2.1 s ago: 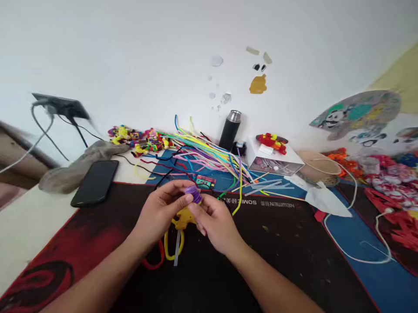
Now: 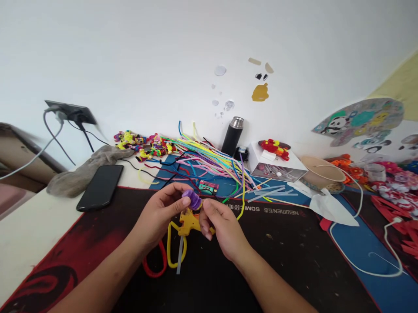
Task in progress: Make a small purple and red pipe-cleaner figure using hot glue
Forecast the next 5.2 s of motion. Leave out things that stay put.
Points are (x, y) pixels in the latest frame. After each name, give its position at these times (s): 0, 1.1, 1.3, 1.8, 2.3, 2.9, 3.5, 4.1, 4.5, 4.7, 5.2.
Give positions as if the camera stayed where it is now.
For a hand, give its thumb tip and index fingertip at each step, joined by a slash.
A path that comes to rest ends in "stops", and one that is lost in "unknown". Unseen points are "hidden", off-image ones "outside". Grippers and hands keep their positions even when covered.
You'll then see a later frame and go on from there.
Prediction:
purple coiled pipe-cleaner figure: (193, 200) (197, 197) (198, 199) (198, 200) (203, 194) (201, 195) (198, 200) (199, 198) (197, 199) stops
left hand: (194, 198)/(191, 193) (196, 200)/(194, 188) (194, 198)/(191, 194) (194, 198)/(190, 200) (178, 184)/(175, 189) (177, 186)/(180, 183) (196, 206)/(200, 193) (196, 207)/(200, 189) (198, 209)/(199, 190) (201, 209)/(197, 190) (204, 210)/(198, 193)
right hand: (203, 199)/(203, 222) (198, 204)/(195, 209) (197, 203)/(195, 207) (196, 205)/(193, 208) (203, 198)/(200, 203) (202, 199)/(200, 204) (196, 205)/(196, 207) (197, 205)/(195, 209) (199, 204)/(195, 209) (205, 199)/(201, 217) (203, 201)/(202, 216)

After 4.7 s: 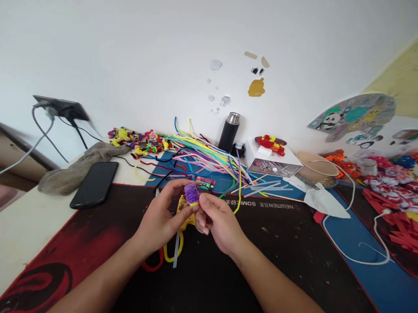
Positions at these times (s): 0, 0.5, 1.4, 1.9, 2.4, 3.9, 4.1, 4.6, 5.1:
right hand: (200, 194)/(197, 212) (198, 195)/(198, 211) (190, 201)/(188, 206) (190, 201)/(190, 209) (194, 198)/(190, 210) (194, 198)/(193, 208) (194, 199)/(189, 206) (194, 199)/(190, 208) (199, 193)/(201, 213)

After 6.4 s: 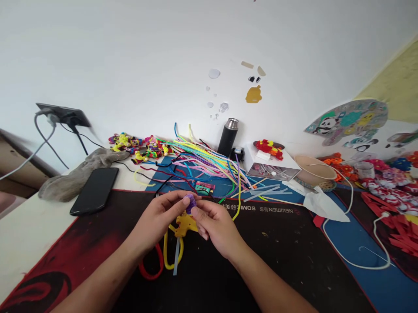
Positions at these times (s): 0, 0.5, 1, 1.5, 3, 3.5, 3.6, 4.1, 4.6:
left hand: (194, 197)/(198, 197) (196, 198)/(199, 198) (199, 210)/(197, 187) (199, 214)/(197, 194) (199, 212)/(199, 189) (201, 213)/(195, 195) (201, 213)/(195, 197) (199, 213)/(199, 194) (200, 211)/(197, 187)
right hand: (191, 206)/(184, 211) (188, 207)/(185, 211) (197, 202)/(194, 217) (200, 200)/(202, 220) stops

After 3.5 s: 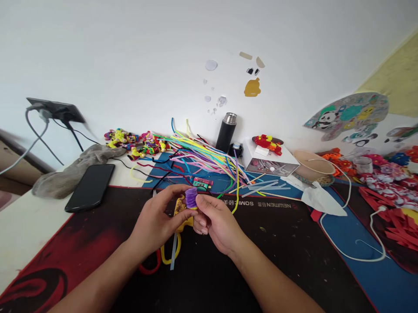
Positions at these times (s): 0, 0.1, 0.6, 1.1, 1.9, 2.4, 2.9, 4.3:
left hand: (197, 208)/(191, 190) (197, 208)/(191, 192) (196, 208)/(195, 189) (197, 206)/(194, 182) (196, 207)/(195, 180) (190, 203)/(192, 204) (191, 201)/(192, 204) (190, 199)/(189, 205)

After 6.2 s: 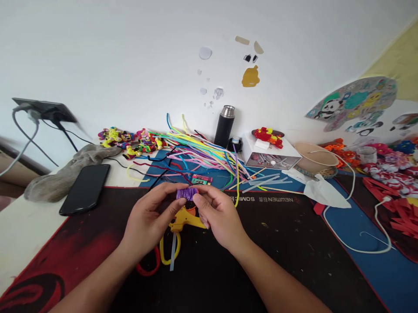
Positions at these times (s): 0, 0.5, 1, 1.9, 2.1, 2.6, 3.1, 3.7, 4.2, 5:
purple coiled pipe-cleaner figure: (187, 194) (184, 197) (183, 194) (179, 190) (180, 193) (185, 195) (189, 199) (189, 202) (189, 204) (194, 197)
left hand: (186, 199)/(188, 189) (184, 199)/(184, 192) (188, 201)/(188, 187) (182, 193)/(184, 186) (185, 195)/(185, 190) (194, 201)/(191, 193) (194, 206)/(183, 190) (198, 210)/(197, 189) (197, 211)/(197, 189) (198, 206)/(200, 199)
right hand: (192, 193)/(187, 193) (187, 202)/(185, 193) (186, 200)/(186, 200) (196, 189)/(188, 191) (195, 189)/(188, 193) (192, 193)/(190, 193) (188, 197)/(185, 196) (186, 202)/(184, 203) (186, 203)/(183, 204) (194, 195)/(192, 194)

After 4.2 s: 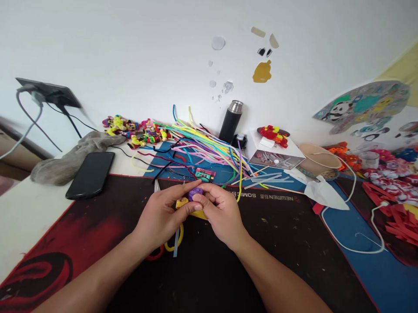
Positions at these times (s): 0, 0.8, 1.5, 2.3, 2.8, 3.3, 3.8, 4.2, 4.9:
left hand: (203, 202)/(203, 182) (203, 198)/(205, 191) (198, 196)/(198, 202) (200, 197)/(199, 204) (204, 194)/(204, 201) (210, 202)/(205, 193) (205, 206)/(207, 184) (205, 203)/(200, 184) (200, 198)/(196, 177)
right hand: (193, 194)/(189, 195) (202, 187)/(198, 186) (199, 187)/(192, 187) (200, 187)/(196, 190) (204, 183)/(196, 185) (209, 179)/(203, 191) (203, 184)/(200, 192) (201, 185)/(196, 195) (200, 186)/(200, 204)

